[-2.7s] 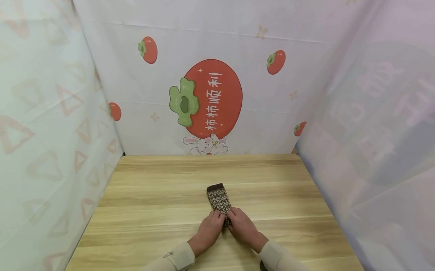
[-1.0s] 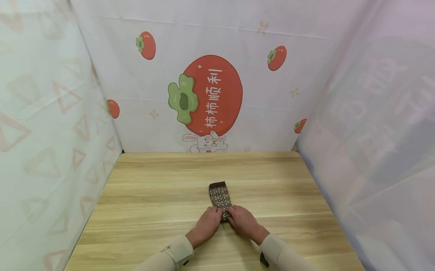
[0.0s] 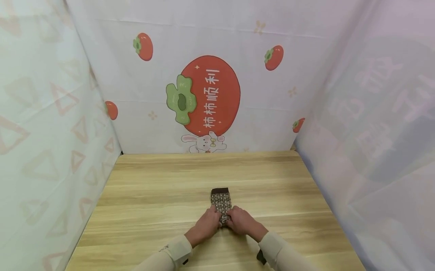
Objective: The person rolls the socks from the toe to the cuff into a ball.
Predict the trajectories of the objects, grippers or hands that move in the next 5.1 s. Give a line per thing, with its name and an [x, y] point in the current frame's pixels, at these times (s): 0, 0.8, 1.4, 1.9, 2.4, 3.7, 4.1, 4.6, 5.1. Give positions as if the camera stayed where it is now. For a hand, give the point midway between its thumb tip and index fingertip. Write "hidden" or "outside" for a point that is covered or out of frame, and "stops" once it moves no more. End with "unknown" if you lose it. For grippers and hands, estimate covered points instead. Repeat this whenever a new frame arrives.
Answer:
left hand: [220, 224] [222, 222] [221, 218] [221, 214] [225, 224] [221, 221] stops

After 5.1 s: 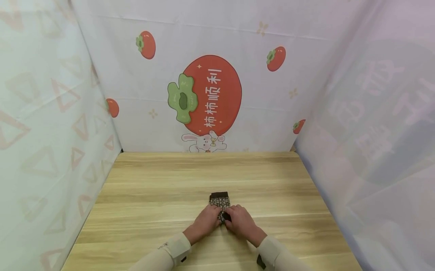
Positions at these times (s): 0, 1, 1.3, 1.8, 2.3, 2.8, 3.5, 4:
brown patterned pair of socks: [222, 206] [222, 207] [222, 208] [223, 212] stops

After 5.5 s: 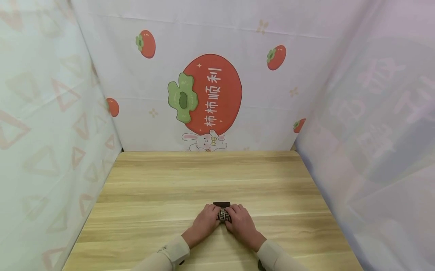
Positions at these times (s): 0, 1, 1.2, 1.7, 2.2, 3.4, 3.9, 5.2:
left hand: [220, 217] [220, 218] [220, 221] [220, 222] [220, 223] [220, 216] [219, 217] [222, 200]
right hand: [225, 217] [226, 219] [227, 224] [226, 225] [224, 224] [221, 216] [221, 217] [224, 201]

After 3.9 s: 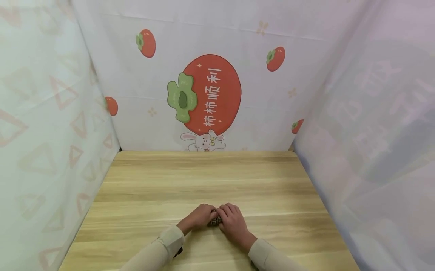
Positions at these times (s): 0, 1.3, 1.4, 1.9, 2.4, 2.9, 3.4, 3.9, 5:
brown patterned pair of socks: [215, 218] [225, 205] [225, 205] [224, 205] [225, 203] [223, 204] [222, 205] [220, 202] [215, 201]
left hand: [218, 217] [221, 200] [220, 200] [220, 198] [221, 198] [223, 198] [222, 201] [220, 198] [214, 197]
right hand: [220, 216] [223, 201] [224, 201] [223, 199] [225, 197] [223, 199] [222, 201] [225, 199] [222, 202]

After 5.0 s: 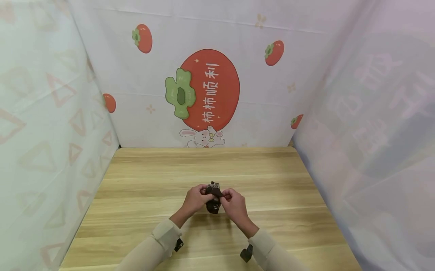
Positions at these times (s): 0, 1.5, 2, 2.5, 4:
brown patterned pair of socks: [213, 197] [217, 202] [224, 210] [221, 204] [221, 195]
left hand: [212, 193] [221, 198] [228, 206] [222, 200] [220, 190]

